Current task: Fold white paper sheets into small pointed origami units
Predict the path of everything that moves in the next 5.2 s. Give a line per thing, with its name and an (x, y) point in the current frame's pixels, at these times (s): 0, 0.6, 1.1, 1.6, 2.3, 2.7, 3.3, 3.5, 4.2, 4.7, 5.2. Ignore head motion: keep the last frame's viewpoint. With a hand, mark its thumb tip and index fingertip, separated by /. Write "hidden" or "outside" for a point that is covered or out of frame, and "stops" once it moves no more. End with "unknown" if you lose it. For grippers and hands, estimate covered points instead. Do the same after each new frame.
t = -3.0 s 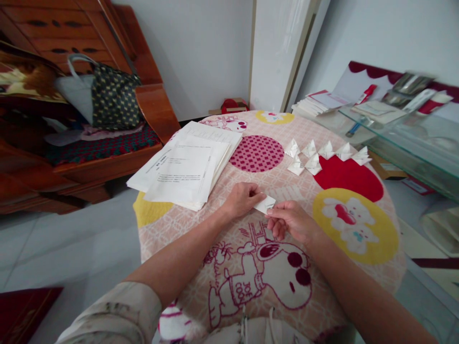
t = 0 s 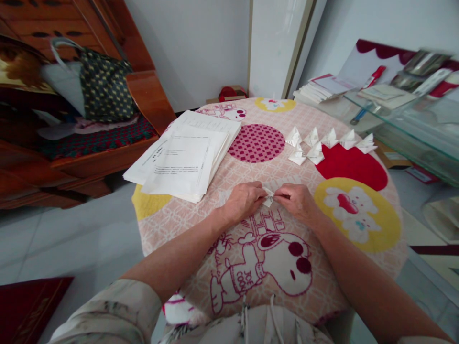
small folded white paper origami unit: (268, 198) (266, 196) (266, 196) (268, 192) (269, 192) (269, 201) (277, 191) (277, 191) (276, 194) (273, 195) (272, 199)
left hand: (263, 198)/(265, 201) (262, 191)/(259, 193) (263, 191)/(261, 190) (266, 187)/(261, 185) (269, 187)/(263, 186) (271, 194)/(265, 191) (270, 195)/(265, 198) (270, 194)/(264, 198) (277, 195)/(268, 201) (276, 193)/(268, 200) (277, 198)/(268, 205)
right hand: (275, 197)/(274, 202) (275, 193)/(276, 199) (273, 192)/(277, 197) (276, 190)/(274, 193) (277, 191)/(275, 192) (270, 195)/(271, 198) (280, 185)/(280, 188) (279, 186)/(279, 189) (276, 188)/(277, 193) (273, 191)/(275, 200) (274, 193)/(277, 205)

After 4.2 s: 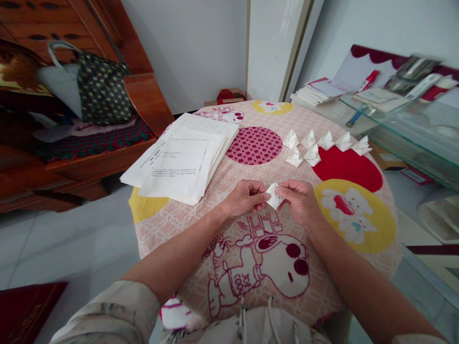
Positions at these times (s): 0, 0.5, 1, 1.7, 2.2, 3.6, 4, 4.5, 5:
small folded white paper origami unit: (273, 196) (270, 197) (270, 202) (271, 190) (265, 195) (264, 202) stops
left hand: (275, 197)/(266, 203) (273, 195)/(265, 202) (275, 200)/(266, 207) (267, 200)/(263, 198) (259, 195)/(264, 197) (258, 201)/(255, 206) (257, 201)/(253, 205) (257, 201)/(255, 204) (258, 202)/(258, 202)
right hand: (274, 190)/(275, 195) (271, 193)/(273, 202) (272, 195)/(274, 207) (270, 194)/(273, 197) (273, 196)/(268, 204) (270, 201)/(273, 208) (270, 201)/(273, 207) (269, 201)/(274, 206) (271, 203)/(274, 203)

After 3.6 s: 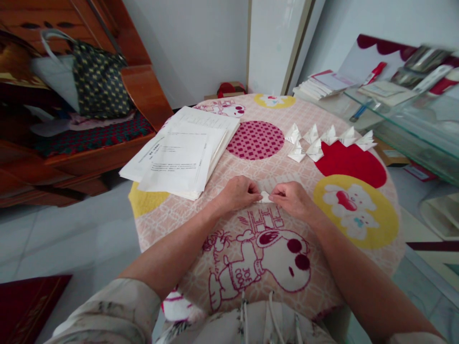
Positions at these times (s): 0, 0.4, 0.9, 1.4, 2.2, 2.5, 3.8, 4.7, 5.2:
small folded white paper origami unit: (265, 198) (264, 198) (264, 198) (266, 198) (265, 196) (264, 195) (271, 191) (273, 192) (268, 193)
left hand: (259, 196)/(256, 201) (258, 197)/(254, 201) (258, 197)/(255, 199) (258, 197)/(259, 197) (264, 198)/(266, 185) (264, 197)/(265, 183) (268, 201)/(263, 203) (273, 200)/(265, 203) (264, 197)/(256, 204)

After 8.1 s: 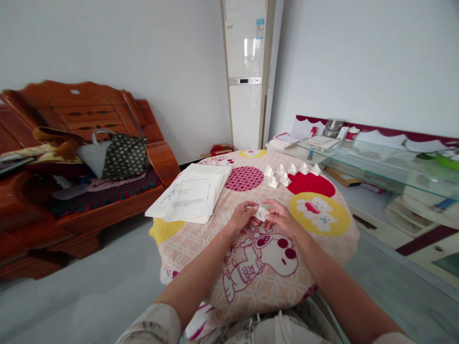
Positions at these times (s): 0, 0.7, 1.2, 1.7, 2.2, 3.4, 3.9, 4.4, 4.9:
left hand: (261, 206)/(258, 208) (253, 216)/(258, 214) (261, 215)/(263, 214) (260, 215)/(262, 217) (253, 216)/(257, 218) (251, 213)/(253, 215) stops
right hand: (265, 217)/(261, 203) (262, 221)/(259, 216) (267, 214)/(264, 215) (266, 215)/(264, 218) (273, 213)/(273, 216) (262, 219)/(258, 221) (261, 219)/(253, 221) (262, 219)/(257, 220) (260, 218)/(257, 221)

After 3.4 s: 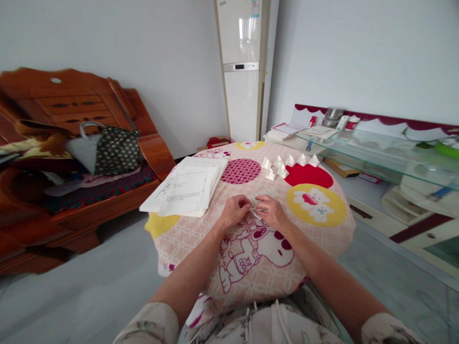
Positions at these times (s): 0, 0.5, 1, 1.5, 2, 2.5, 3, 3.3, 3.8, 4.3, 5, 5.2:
left hand: (248, 206)/(249, 208) (247, 206)/(250, 206) (247, 207)/(252, 204) (247, 207)/(249, 204) (249, 207)/(253, 202) (255, 209)/(258, 209) (254, 209)/(257, 210) (254, 209)/(257, 210) (254, 210)/(256, 211) (255, 209)/(256, 211) (256, 211)/(259, 206) (258, 209)/(260, 205)
right hand: (259, 211)/(255, 214) (258, 211)/(250, 213) (258, 211)/(253, 212) (256, 210)/(254, 213) (260, 210)/(255, 206) (262, 207)/(259, 208) (270, 204)/(263, 208) (267, 205)/(266, 209) (268, 209)/(265, 212) (266, 209)/(263, 212) (270, 201)/(265, 200) (270, 200)/(265, 200)

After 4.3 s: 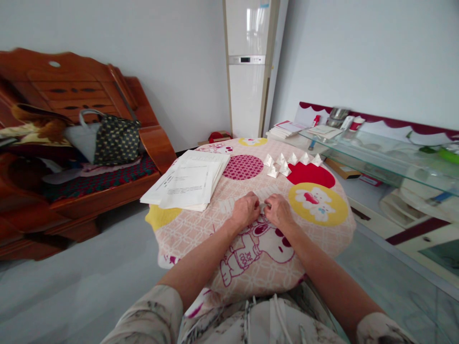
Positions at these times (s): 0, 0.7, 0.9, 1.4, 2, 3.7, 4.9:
small folded white paper origami unit: (263, 208) (265, 207) (266, 206) (262, 206) (269, 191) (297, 169) (297, 169)
left hand: (257, 206)/(258, 208) (258, 208)/(261, 203) (260, 206)/(262, 202) (246, 187)/(251, 194) (248, 189)/(251, 196) (205, 186)/(206, 183) (205, 198)/(201, 188)
right hand: (268, 206)/(265, 209) (273, 198)/(268, 197) (273, 197)/(268, 197) (276, 201)/(269, 201) (283, 196)/(277, 196) (263, 196)/(264, 203) (264, 196)/(263, 201)

